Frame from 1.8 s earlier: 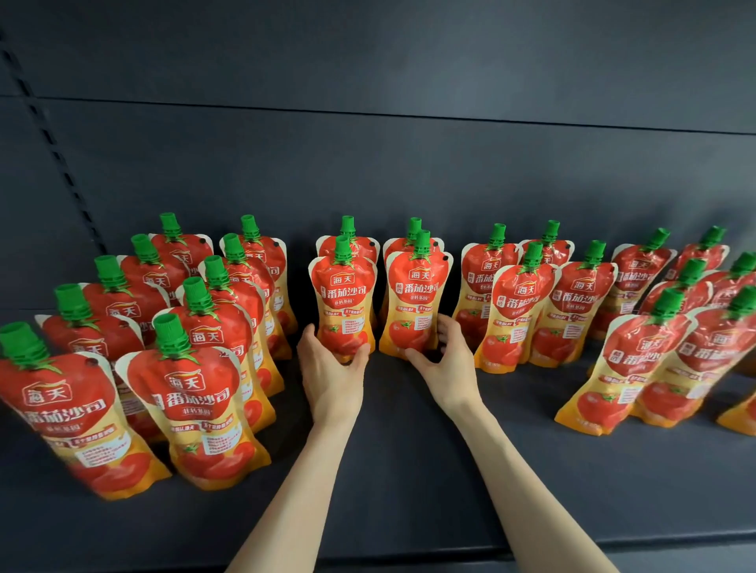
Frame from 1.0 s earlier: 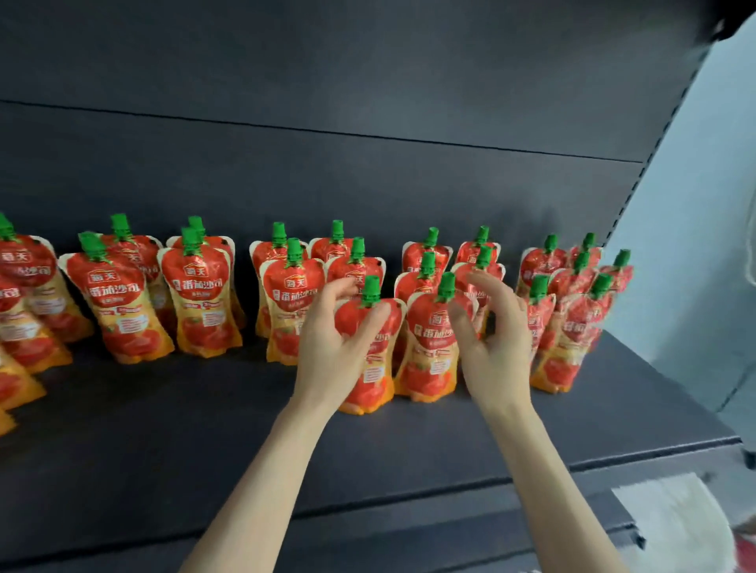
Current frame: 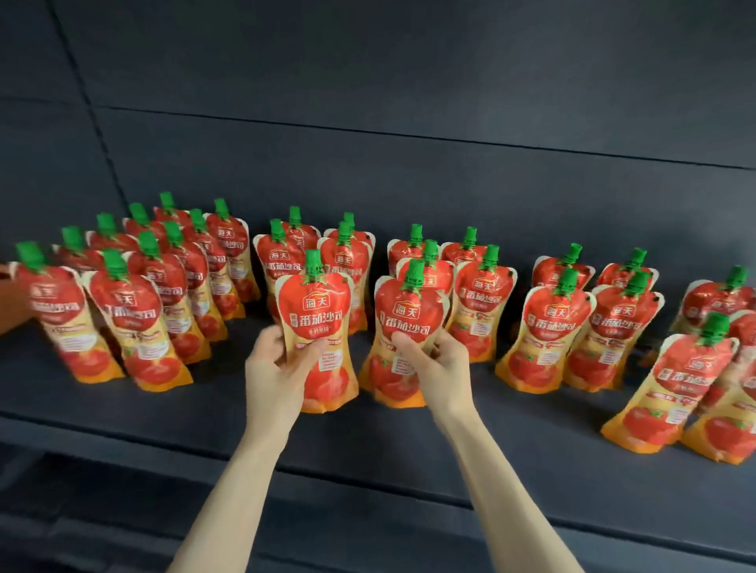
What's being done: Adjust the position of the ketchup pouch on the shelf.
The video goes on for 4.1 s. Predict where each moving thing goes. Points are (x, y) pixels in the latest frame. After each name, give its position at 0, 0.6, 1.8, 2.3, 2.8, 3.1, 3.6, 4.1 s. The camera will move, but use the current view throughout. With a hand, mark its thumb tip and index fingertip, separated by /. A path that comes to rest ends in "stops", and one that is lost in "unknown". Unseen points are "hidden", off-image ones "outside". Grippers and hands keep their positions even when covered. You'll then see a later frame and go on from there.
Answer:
red ketchup pouch with green cap: (318, 337) (269, 297) (276, 295) (276, 294) (260, 269) stops
red ketchup pouch with green cap: (404, 338) (322, 301) (329, 299) (326, 299) (323, 277) stops
red ketchup pouch with green cap: (432, 278) (432, 278) (432, 278) (432, 278) (432, 278) (432, 278) (427, 305) (396, 344)
red ketchup pouch with green cap: (478, 307) (478, 307) (478, 307) (478, 307) (478, 307) (478, 307) (474, 309) (457, 354)
left hand: (324, 337)/(312, 328) (271, 305)/(263, 292) (280, 324)/(253, 301) (280, 326)/(254, 303) (287, 328)/(271, 303) (405, 268)/(400, 246) (435, 259)/(429, 247) (413, 328)/(387, 299)
right hand: (398, 335)/(398, 332) (315, 300)/(332, 289) (324, 335)/(346, 311) (320, 336)/(348, 310) (369, 327)/(383, 311) (467, 271)/(484, 249) (480, 261)/(481, 244) (454, 323)/(472, 296)

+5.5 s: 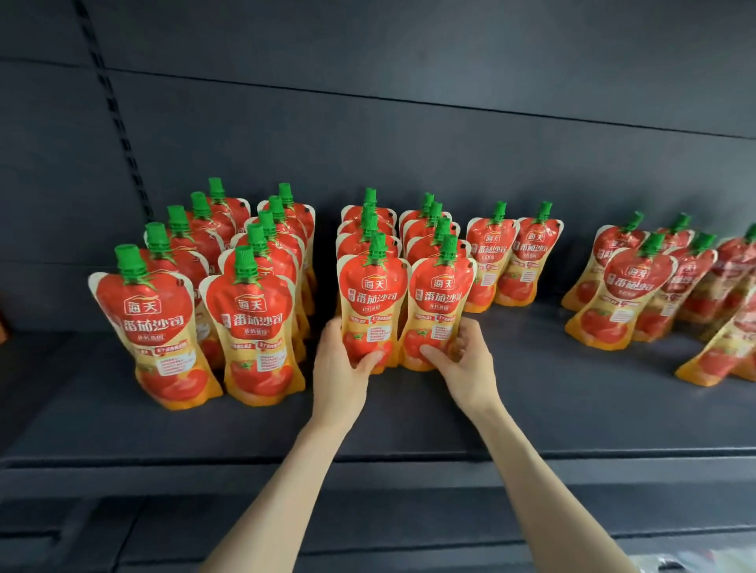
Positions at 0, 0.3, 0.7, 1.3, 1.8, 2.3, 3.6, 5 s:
red ketchup pouch with green cap: (372, 307) (365, 304) (364, 304) (366, 304) (367, 304) (365, 243) stops
red ketchup pouch with green cap: (486, 260) (486, 260) (486, 260) (486, 260) (486, 260) (486, 260) (502, 267) (372, 346)
red ketchup pouch with green cap: (528, 258) (528, 258) (528, 258) (528, 258) (528, 258) (528, 258) (541, 263) (446, 348)
left hand: (383, 346)/(350, 314) (375, 347)/(343, 314) (372, 347)/(341, 313) (372, 348)/(349, 324) (372, 347)/(348, 322) (370, 357)/(322, 326) (527, 217)/(508, 218) (382, 361)/(369, 343)
right hand: (422, 346)/(442, 322) (424, 352)/(441, 325) (425, 350)/(445, 322) (426, 350)/(444, 324) (425, 350)/(442, 324) (446, 352)/(462, 327) (547, 216)/(546, 215) (441, 352)/(455, 334)

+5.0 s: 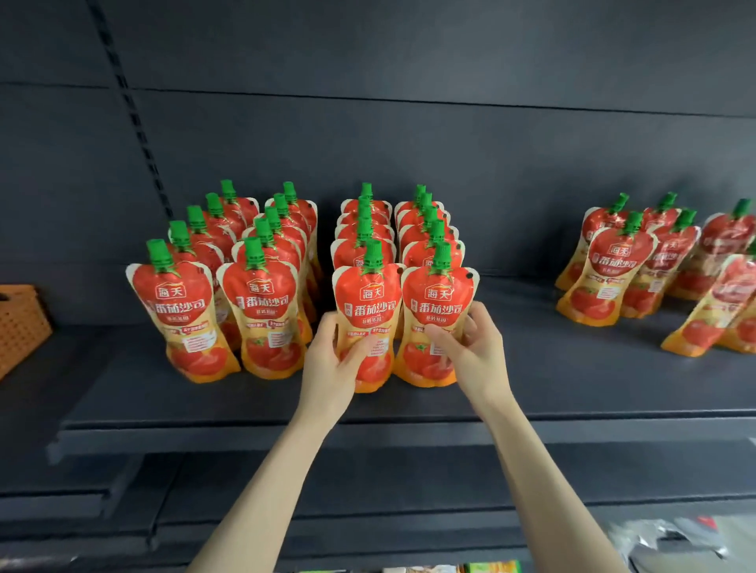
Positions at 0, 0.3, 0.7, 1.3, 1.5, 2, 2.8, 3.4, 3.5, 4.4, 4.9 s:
red ketchup pouch with green cap: (608, 273) (608, 273) (608, 273) (608, 273) (608, 273) (608, 273) (608, 273) (608, 273) (607, 274) (491, 258) (473, 260)
red ketchup pouch with green cap: (717, 305) (717, 305) (717, 305) (717, 305) (717, 305) (717, 305) (717, 305) (717, 305) (717, 305) (554, 250) (534, 253)
left hand: (376, 334)/(364, 318) (378, 330)/(364, 310) (375, 350)/(352, 321) (373, 348)/(352, 320) (372, 348)/(349, 318) (370, 349)/(349, 318) (377, 373)/(367, 346) (640, 248)/(634, 231) (651, 233)/(631, 209) (517, 206)/(499, 197) (498, 271)/(465, 259)
right hand: (428, 325)/(440, 308) (423, 324)/(435, 303) (425, 350)/(444, 326) (428, 350)/(444, 327) (423, 355)/(443, 329) (423, 351)/(441, 327) (479, 354)/(482, 341) (754, 250)/(751, 236) outside (559, 203)/(555, 196) (527, 266)/(536, 253)

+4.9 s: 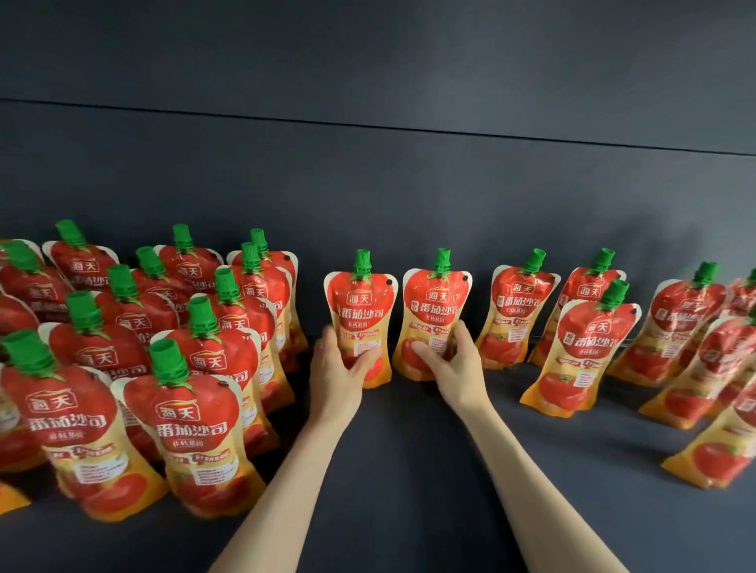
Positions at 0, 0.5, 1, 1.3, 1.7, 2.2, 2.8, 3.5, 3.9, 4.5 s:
red ketchup pouch with green cap: (360, 323) (358, 306) (357, 303) (356, 303) (357, 303) (355, 304) (352, 279) stops
red ketchup pouch with green cap: (430, 320) (428, 309) (427, 308) (427, 308) (428, 308) (427, 309) (428, 282) stops
red ketchup pouch with green cap: (582, 353) (582, 353) (582, 353) (582, 353) (582, 353) (582, 353) (582, 353) (621, 424) (586, 462) (383, 388)
red ketchup pouch with green cap: (726, 439) (726, 439) (726, 439) (726, 439) (726, 439) (726, 439) (726, 439) (744, 439) (659, 448) (461, 383)
left hand: (376, 346)/(340, 325) (371, 338)/(331, 318) (369, 335)/(330, 318) (368, 336)/(329, 319) (367, 336)/(327, 317) (364, 335)/(318, 319) (554, 322)/(550, 313) (692, 361)/(651, 325) (659, 487)/(609, 442) (393, 408)/(380, 387)
right hand: (414, 341)/(430, 323) (413, 340)/(439, 314) (414, 342)/(439, 316) (414, 341)/(439, 316) (414, 343)/(438, 317) (411, 343)/(437, 319) (642, 340)/(639, 329) outside (694, 472)/(708, 421) (450, 386)/(470, 363)

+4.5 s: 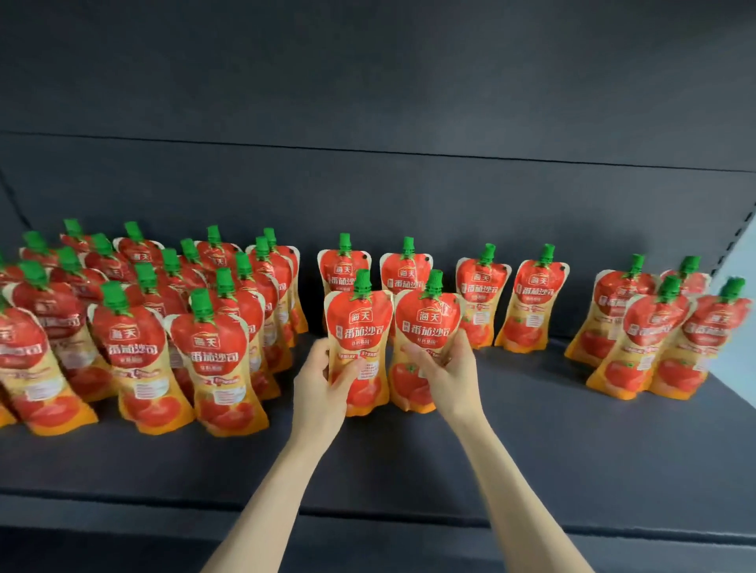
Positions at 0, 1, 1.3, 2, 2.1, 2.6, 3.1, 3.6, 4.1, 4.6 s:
red ketchup pouch with green cap: (359, 347) (342, 307) (341, 305) (339, 304) (339, 304) (338, 286) stops
red ketchup pouch with green cap: (423, 347) (401, 310) (402, 308) (399, 307) (398, 307) (400, 290) stops
red ketchup pouch with green cap: (478, 299) (478, 299) (478, 299) (478, 299) (478, 299) (478, 299) (478, 299) (483, 308) (496, 343) (479, 339)
red ketchup pouch with green cap: (533, 301) (533, 301) (533, 301) (533, 301) (533, 301) (533, 301) (533, 301) (534, 308) (555, 339) (539, 339)
left hand: (362, 357)/(353, 341) (343, 344)/(319, 314) (344, 341)/(321, 312) (343, 341)/(320, 315) (343, 341)/(321, 315) (343, 345)/(307, 314) (474, 267)/(470, 251) (500, 267)/(487, 257) (513, 290)/(498, 277) (488, 337)/(483, 329)
right hand: (408, 343)/(426, 327) (389, 338)/(409, 321) (390, 338)/(409, 319) (393, 337)/(409, 321) (393, 337)/(409, 320) (390, 341)/(414, 321) (531, 275)/(539, 260) (544, 271)/(540, 256) (555, 294)/(551, 282) (536, 337)/(537, 323)

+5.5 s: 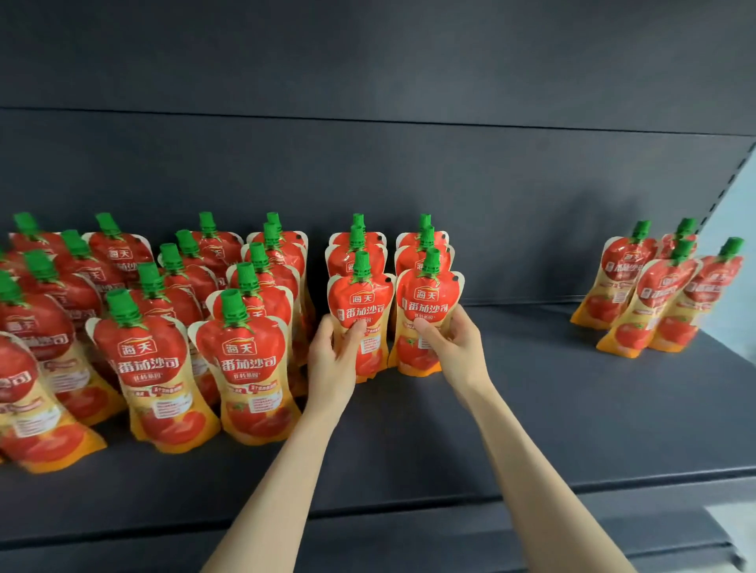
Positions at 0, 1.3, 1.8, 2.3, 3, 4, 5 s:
red ketchup pouch with green cap: (650, 304) (650, 304) (650, 304) (650, 304) (650, 304) (647, 301) (612, 487)
red ketchup pouch with green cap: (699, 299) (699, 299) (699, 299) (699, 299) (699, 299) (691, 298) (690, 446)
left hand: (364, 321)/(357, 311) (368, 348)/(333, 320) (366, 346)/(330, 318) (367, 347)/(325, 319) (450, 349)/(444, 329) (674, 270)/(649, 261) (666, 464)/(628, 458)
right hand: (417, 318)/(422, 303) (415, 350)/(433, 327) (413, 348)/(430, 327) (413, 350)/(430, 326) (531, 343)/(531, 336) (704, 260)/(716, 251) (734, 427)/(717, 418)

